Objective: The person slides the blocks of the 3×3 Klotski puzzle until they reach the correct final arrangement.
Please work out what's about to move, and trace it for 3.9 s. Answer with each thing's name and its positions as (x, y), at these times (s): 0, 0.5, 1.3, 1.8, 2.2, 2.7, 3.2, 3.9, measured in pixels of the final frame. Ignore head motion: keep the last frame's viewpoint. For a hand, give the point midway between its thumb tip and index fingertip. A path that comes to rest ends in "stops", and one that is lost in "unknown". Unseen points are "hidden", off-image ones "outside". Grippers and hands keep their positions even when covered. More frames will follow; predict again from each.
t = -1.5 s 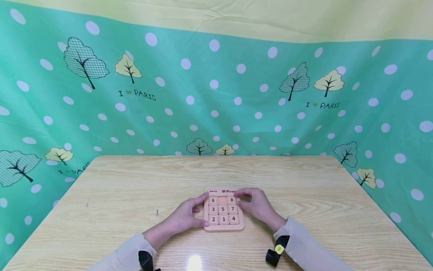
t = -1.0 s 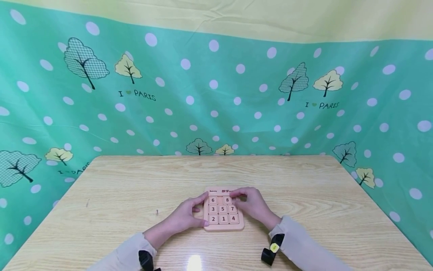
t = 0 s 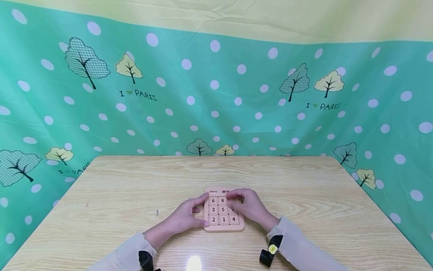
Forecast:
wooden number 7 tile: (233, 211) (233, 211) (233, 209) (233, 209) (233, 209) (233, 205) (232, 201) (231, 201)
right hand: (224, 202) (232, 209) (232, 210) (232, 210) (232, 209) (231, 206) stops

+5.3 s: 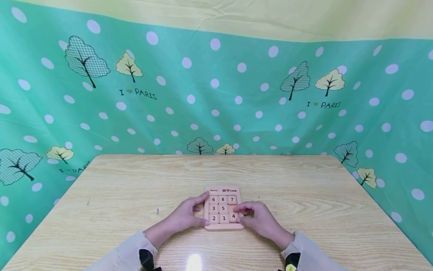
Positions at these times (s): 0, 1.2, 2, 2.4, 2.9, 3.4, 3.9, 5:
wooden number 1 tile: (224, 218) (224, 218) (224, 218) (224, 218) (224, 218) (226, 218) (233, 218) hidden
right hand: (232, 218) (230, 211) (219, 220) (217, 220) (217, 220) (218, 221) (226, 221) (209, 221)

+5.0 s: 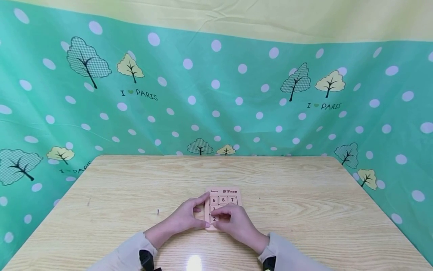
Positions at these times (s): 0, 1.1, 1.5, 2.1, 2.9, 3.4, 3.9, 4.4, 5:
wooden number 2 tile: (214, 220) (214, 219) (215, 219) (224, 219) stops
wooden number 3 tile: (214, 209) (214, 209) (214, 209) (214, 209) (214, 209) (215, 209) (215, 211) (214, 217) (214, 219)
right hand: (210, 222) (206, 221) (207, 221) (216, 221) (216, 215) (216, 211) (216, 212) (216, 217) (216, 219)

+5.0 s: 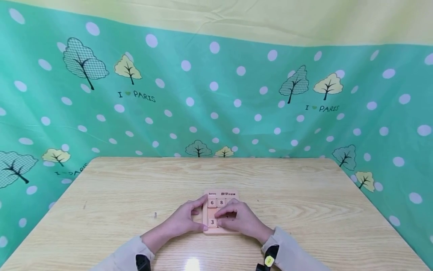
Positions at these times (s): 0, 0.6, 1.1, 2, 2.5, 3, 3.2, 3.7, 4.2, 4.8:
wooden number 6 tile: (212, 202) (212, 202) (212, 202) (212, 206) (212, 212) stops
right hand: (214, 221) (215, 208) (213, 204) (211, 208) (212, 213) (216, 209) (219, 207) (223, 203) (222, 203) (218, 204)

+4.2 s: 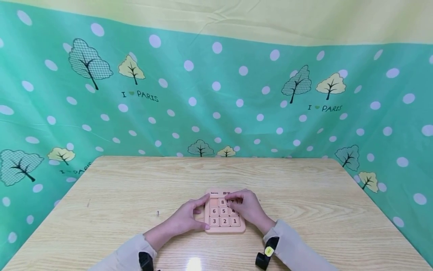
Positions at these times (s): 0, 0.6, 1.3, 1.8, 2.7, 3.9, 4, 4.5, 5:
right hand: (224, 202) (220, 203) (215, 204) (225, 203) (231, 203) (229, 206) (230, 207) stops

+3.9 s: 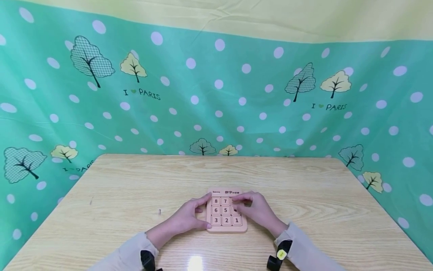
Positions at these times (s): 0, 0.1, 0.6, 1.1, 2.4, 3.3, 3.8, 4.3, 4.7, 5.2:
wooden number 4 tile: (235, 211) (235, 211) (235, 210) (235, 207) (234, 201) stops
wooden number 1 tile: (237, 221) (237, 221) (237, 221) (237, 221) (237, 221) (237, 219) (236, 212) (235, 211) (236, 212) hidden
right hand: (230, 205) (232, 207) (235, 211) (235, 208) (236, 206) (235, 219) (234, 213) (234, 212) (228, 217) (221, 223)

